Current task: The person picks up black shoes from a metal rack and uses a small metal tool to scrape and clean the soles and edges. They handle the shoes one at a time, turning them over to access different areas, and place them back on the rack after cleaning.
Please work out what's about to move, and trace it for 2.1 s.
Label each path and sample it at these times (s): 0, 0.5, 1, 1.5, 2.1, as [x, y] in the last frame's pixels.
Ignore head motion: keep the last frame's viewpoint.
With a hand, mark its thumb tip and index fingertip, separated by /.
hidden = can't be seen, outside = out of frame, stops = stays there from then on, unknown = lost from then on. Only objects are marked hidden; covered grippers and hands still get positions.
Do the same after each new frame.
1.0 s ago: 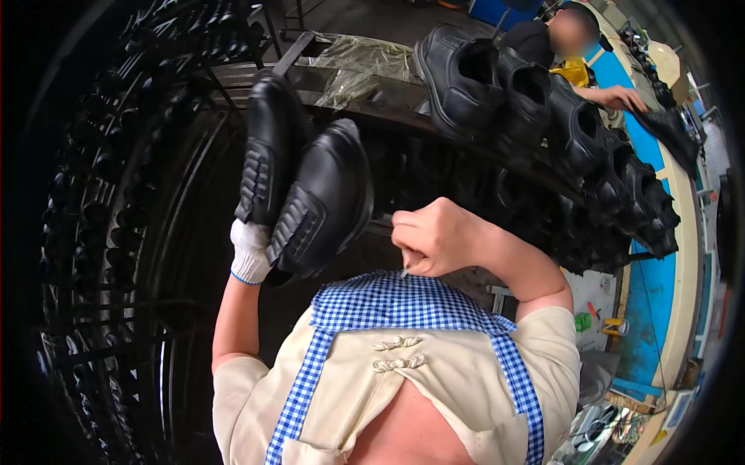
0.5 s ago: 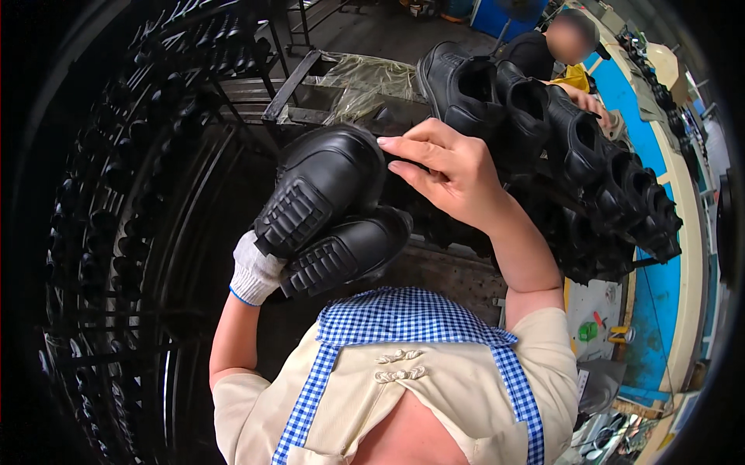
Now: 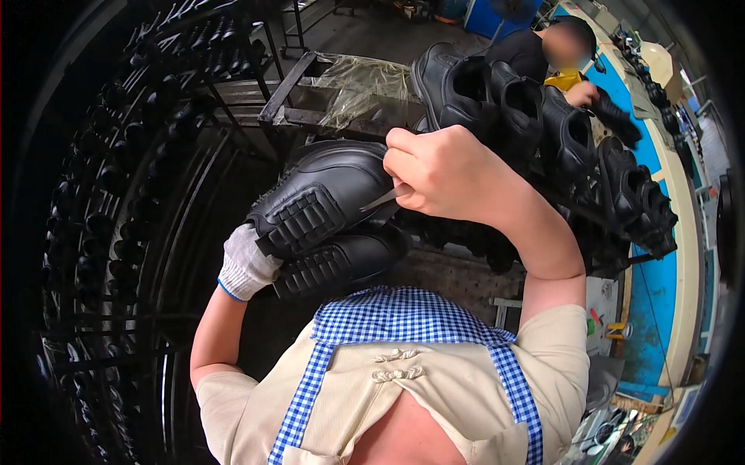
pair of black shoes: [327, 221] [304, 197] [363, 58] [394, 75] [394, 75]
small metal scraping tool: [382, 199] [456, 196] [471, 226] [569, 237] [570, 249]
left hand: [287, 249]/[294, 222] [247, 212]/[257, 193] [330, 40]/[311, 41] [441, 19]/[408, 6] [461, 109]/[451, 99]
right hand: [405, 177]/[410, 171] [434, 208]/[444, 203] [447, 229]/[451, 221] [539, 223]/[543, 217] [549, 236]/[551, 232]

